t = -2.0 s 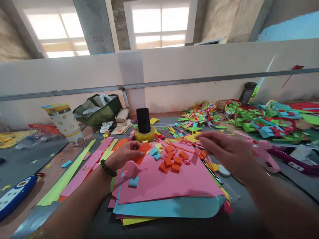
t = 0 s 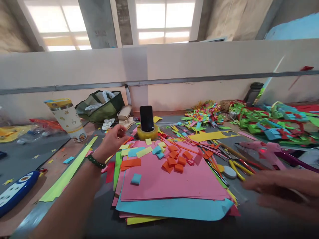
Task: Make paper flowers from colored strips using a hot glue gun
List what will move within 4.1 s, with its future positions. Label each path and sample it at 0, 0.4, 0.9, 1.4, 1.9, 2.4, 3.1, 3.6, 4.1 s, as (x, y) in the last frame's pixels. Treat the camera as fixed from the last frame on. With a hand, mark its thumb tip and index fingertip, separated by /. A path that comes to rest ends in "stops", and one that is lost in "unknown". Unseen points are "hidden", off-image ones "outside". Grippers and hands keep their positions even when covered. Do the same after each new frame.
bunch of short blue paper strips: hidden (139, 150) (141, 148) (136, 148) (136, 146) (143, 144) (147, 144) (148, 143) (151, 137)
bunch of short yellow paper strips: hidden hidden hidden (127, 156) hidden hidden (139, 157) (141, 148) (133, 135)
left hand: (131, 136)/(126, 137) (134, 154)/(137, 151) (138, 150)/(137, 150) (136, 144)/(136, 146) (136, 143)/(137, 142) (145, 144)/(144, 142) (149, 150)/(148, 144) (146, 151)/(145, 145) (134, 140)/(135, 135)

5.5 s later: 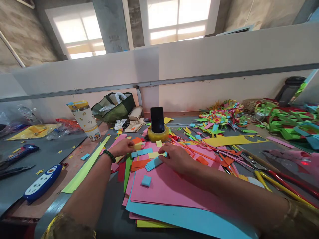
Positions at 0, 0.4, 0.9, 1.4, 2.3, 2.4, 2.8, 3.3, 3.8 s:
bunch of short yellow paper strips: (138, 145) (136, 145) (132, 141) (139, 142) (139, 136) (139, 136) (135, 131) (150, 152) (161, 157)
small yellow paper strip: (155, 155) (155, 155) (155, 155) (155, 155) (154, 155) (154, 155) (156, 135) (156, 142) (164, 159)
left hand: (137, 151)/(130, 151) (137, 152)/(137, 147) (136, 146)/(131, 146) (141, 151)/(138, 153) (143, 141)/(140, 146) (141, 136)/(141, 143) (141, 138)/(141, 138) (158, 153)/(157, 155) (160, 164)/(158, 167)
right hand: (161, 155)/(159, 155) (161, 154)/(159, 155) (163, 154)/(160, 156) (160, 145)/(159, 146) (160, 154)/(161, 154) (161, 154)/(161, 154) (162, 138)/(161, 137) (162, 139)/(160, 137) (168, 143)/(161, 145)

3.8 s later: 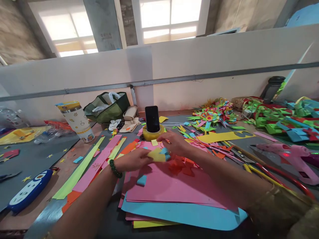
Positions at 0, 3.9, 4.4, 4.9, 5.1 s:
pink hot glue gun: (289, 154) hidden hidden (306, 164) (303, 164)
bunch of short yellow paper strips: (157, 155) (179, 218) (179, 215) (179, 211) (177, 206)
small yellow paper strip: (159, 157) (182, 189) (184, 190) (185, 191) (184, 186)
left hand: (156, 163)/(154, 165) (173, 199)/(168, 206) unknown

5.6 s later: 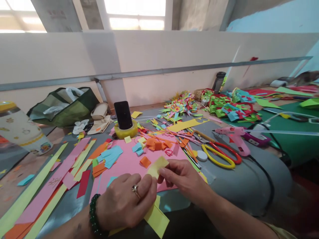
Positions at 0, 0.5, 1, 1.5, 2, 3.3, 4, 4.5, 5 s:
bunch of short yellow paper strips: (157, 218) (133, 166) (131, 158) (130, 156) (135, 159) (139, 162) (138, 146) (142, 144) (115, 120)
small yellow paper strip: (158, 167) (155, 165) (151, 168) (151, 169) (152, 175) (170, 162) (145, 155) stops
left hand: (149, 189)/(157, 183) (153, 171)/(152, 176) (150, 166)/(144, 172) (151, 165)/(142, 169) (152, 170)/(147, 161) (151, 168)/(151, 175) (158, 159)/(152, 158) (150, 152)/(149, 153) (127, 122)/(128, 122)
right hand: (156, 171)/(157, 180) (155, 166)/(157, 172) (156, 168)/(155, 174) (155, 170)/(154, 175) (152, 169)/(152, 154) (171, 155)/(166, 151) (160, 146)/(155, 147) (231, 116)/(225, 112) (187, 119)/(181, 122)

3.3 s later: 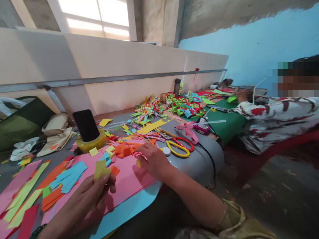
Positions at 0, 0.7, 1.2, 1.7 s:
bunch of short yellow paper strips: (101, 171) (97, 155) (108, 151) (71, 132)
small yellow paper strip: (139, 163) (113, 162) stops
left hand: (113, 175)/(117, 182) (120, 163)/(116, 164) (117, 158)/(116, 159) (86, 131)/(89, 131)
right hand: (138, 156)/(134, 153) (123, 150)/(119, 151) (171, 114)/(168, 111) (142, 120)/(139, 123)

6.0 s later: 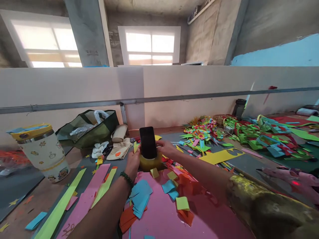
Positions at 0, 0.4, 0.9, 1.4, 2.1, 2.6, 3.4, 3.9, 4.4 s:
bunch of short yellow paper strips: (136, 147) (135, 147) (134, 147) (134, 146) (133, 146) (130, 148) (131, 147) (131, 146) (124, 142)

